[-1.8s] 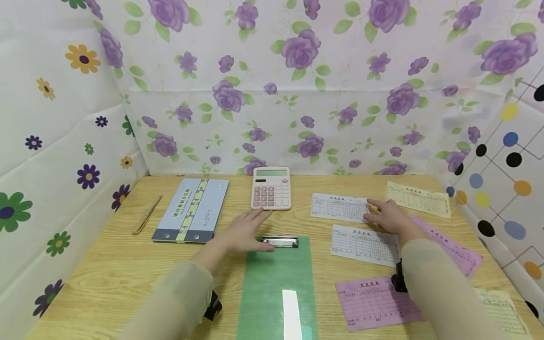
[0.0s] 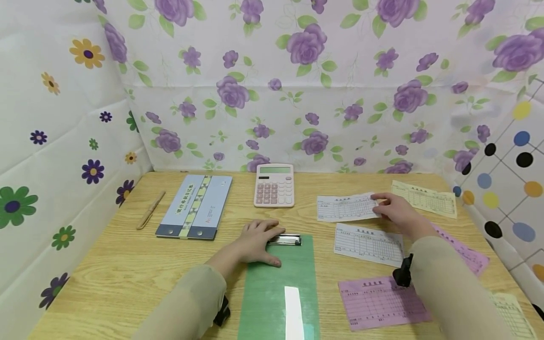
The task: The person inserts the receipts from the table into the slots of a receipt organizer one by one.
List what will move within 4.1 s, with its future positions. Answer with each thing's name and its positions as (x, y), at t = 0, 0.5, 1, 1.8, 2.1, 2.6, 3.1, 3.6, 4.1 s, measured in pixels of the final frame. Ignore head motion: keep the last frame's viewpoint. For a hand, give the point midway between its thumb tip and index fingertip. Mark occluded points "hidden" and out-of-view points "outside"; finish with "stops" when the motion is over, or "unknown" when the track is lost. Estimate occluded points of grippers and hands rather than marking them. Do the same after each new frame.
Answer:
white receipt: (348, 207) (351, 207) (353, 217) (329, 248) (318, 260) (293, 274) (278, 274) (270, 271) (267, 270)
left hand: (281, 244) (281, 239) (282, 238) (284, 237) (283, 237) (282, 238) (272, 239) (262, 241) (258, 242)
right hand: (366, 202) (369, 199) (368, 205) (347, 230) (336, 243) (312, 254) (297, 252) (286, 247) (283, 248)

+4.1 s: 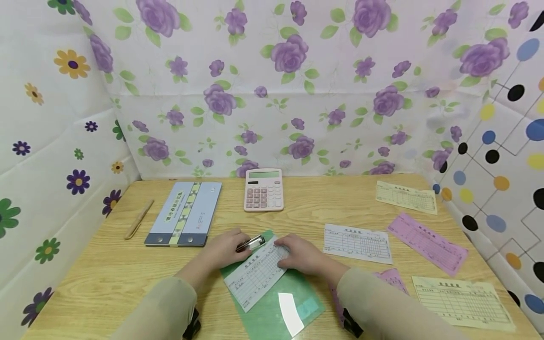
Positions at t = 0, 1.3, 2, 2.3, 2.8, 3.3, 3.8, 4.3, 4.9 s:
white receipt: (258, 273) (256, 267) (258, 261) (249, 262) stops
white receipt: (358, 244) (358, 244) (358, 244) (358, 244) (358, 244) (355, 242) (357, 242) (353, 238) (340, 232)
right hand: (273, 250) (268, 250) (278, 241) (318, 236) (365, 245) (369, 245) (369, 243) (367, 235) (356, 222)

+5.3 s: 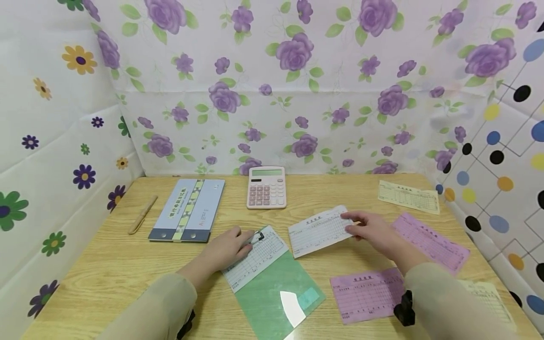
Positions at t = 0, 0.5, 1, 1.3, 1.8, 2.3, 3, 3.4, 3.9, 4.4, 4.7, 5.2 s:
white receipt: (321, 231) (297, 247) (272, 264) (264, 266) (259, 268) (257, 266) (252, 259) stops
pink receipt: (371, 296) (371, 296) (371, 296) (371, 296) (371, 296) (371, 296) (371, 296) (371, 296) (371, 296) (381, 290) (373, 279) (360, 260)
right hand: (337, 220) (313, 231) (288, 242) (280, 245) (272, 247) (270, 248) (266, 243) (292, 236) (344, 253) (361, 261) (356, 251) (357, 231)

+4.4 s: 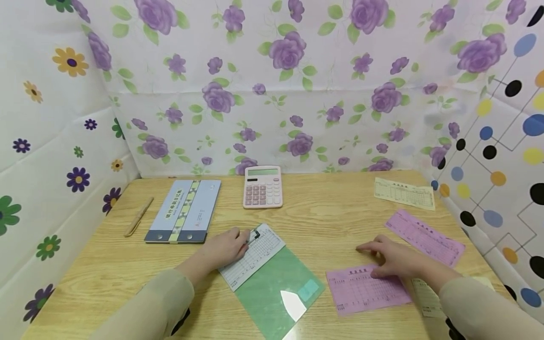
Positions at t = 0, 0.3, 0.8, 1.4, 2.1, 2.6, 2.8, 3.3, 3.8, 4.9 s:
pink receipt: (368, 287) (361, 275) (353, 257) (353, 257) (352, 257) (349, 247) (348, 245) (327, 234) (287, 253) (252, 265)
right hand: (357, 259) (352, 248) (353, 228) (366, 247) (366, 245) (364, 231) (363, 228) (341, 215) (300, 231) (264, 245)

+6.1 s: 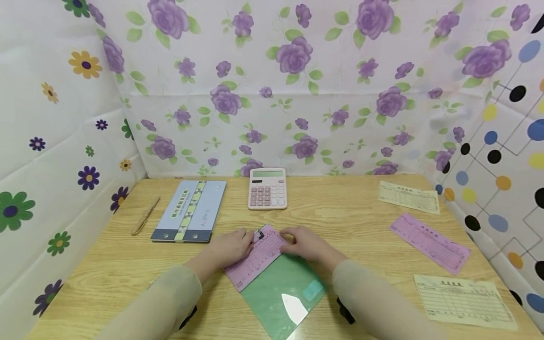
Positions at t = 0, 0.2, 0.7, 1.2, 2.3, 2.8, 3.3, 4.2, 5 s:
yellow receipt: (463, 301) (463, 301) (463, 301) (463, 301) (418, 287) (384, 274) (381, 267) (386, 265) (374, 266)
right hand: (276, 238) (293, 237) (336, 239) (377, 250) (374, 251) (346, 242) (354, 239) (402, 261) (394, 258)

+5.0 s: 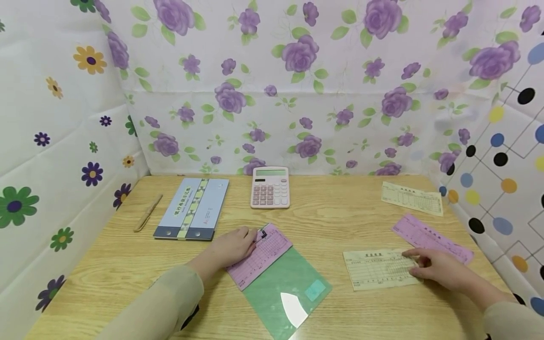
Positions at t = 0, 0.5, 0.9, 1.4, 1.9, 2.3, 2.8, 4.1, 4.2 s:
yellow receipt: (382, 268) (377, 254) (372, 244) (337, 238) (300, 253) (280, 256) (265, 268) (256, 260) (255, 259)
right hand: (397, 259) (394, 246) (388, 234) (354, 227) (315, 237) (295, 238) (277, 245) (268, 243) (267, 243)

